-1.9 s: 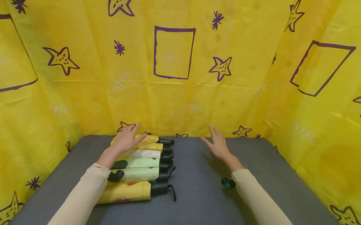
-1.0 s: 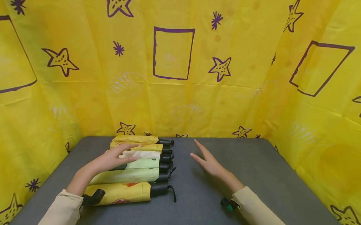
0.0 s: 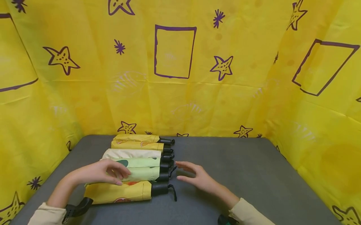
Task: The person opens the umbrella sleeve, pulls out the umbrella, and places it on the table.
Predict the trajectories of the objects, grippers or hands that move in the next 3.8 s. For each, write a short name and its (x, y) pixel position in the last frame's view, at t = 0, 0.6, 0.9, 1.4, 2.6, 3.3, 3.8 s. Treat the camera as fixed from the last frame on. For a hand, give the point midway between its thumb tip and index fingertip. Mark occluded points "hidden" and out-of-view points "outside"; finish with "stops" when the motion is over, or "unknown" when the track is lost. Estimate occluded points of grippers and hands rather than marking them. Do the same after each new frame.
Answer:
left hand: (121, 180) (120, 187) (120, 188) (121, 190) (120, 193) stops
right hand: (174, 171) (168, 180) (164, 183) (161, 189) (156, 193) stops

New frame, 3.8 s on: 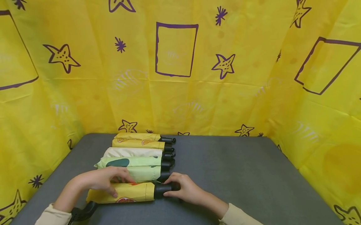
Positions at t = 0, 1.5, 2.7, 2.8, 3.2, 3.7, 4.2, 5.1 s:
black folded umbrella with yellow tip: (160, 191) (163, 190) (168, 190) (169, 190) (172, 189) (173, 189) (176, 188) (191, 185)
right hand: (160, 192) (167, 193) (184, 189) (186, 189) (191, 189) (192, 189) (199, 186) (215, 181)

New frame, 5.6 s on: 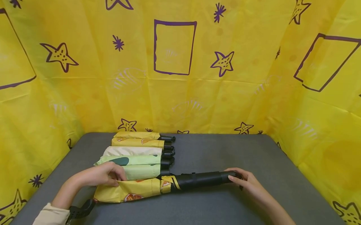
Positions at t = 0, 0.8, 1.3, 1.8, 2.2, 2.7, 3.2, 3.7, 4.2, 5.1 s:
black folded umbrella with yellow tip: (200, 180) (217, 174) (224, 174) (225, 175) (224, 178) (225, 178) stops
left hand: (118, 187) (118, 186) (118, 186) (118, 186) (118, 186) (118, 186) (118, 186) (118, 186) (121, 177) (117, 173)
right hand: (226, 175) (243, 170) (250, 172) (251, 173) (250, 175) (250, 176) (250, 177) (249, 177) (248, 166) (218, 159)

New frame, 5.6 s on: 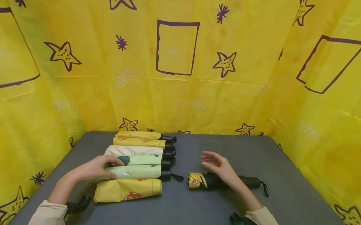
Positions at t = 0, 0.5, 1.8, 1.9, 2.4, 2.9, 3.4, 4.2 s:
right hand: (201, 160) (184, 162) (163, 171) (162, 171) (162, 174) (160, 177) (160, 176) (162, 174)

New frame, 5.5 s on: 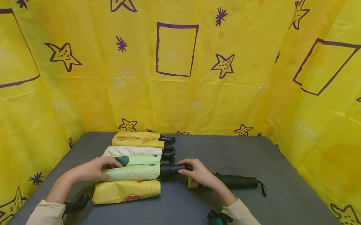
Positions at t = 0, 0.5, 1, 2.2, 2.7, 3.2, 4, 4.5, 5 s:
black folded umbrella with yellow tip: (170, 169) (170, 169) (171, 169) (177, 167) (184, 166) (197, 164) (211, 163) (217, 164) (220, 165)
right hand: (174, 170) (176, 168) (178, 167) (194, 162) (206, 159) (219, 157) (236, 157) (241, 159) (245, 161)

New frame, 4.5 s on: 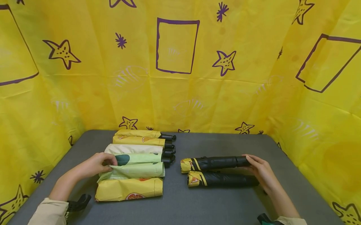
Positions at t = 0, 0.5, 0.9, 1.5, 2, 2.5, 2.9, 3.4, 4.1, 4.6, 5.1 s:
left hand: (111, 171) (111, 171) (112, 171) (111, 171) (113, 171) (113, 163) (112, 157) (112, 160) stops
right hand: (243, 157) (246, 160) (247, 159) (246, 163) (246, 162) (242, 152) (233, 149) (210, 147) (185, 147) (171, 152) (164, 158)

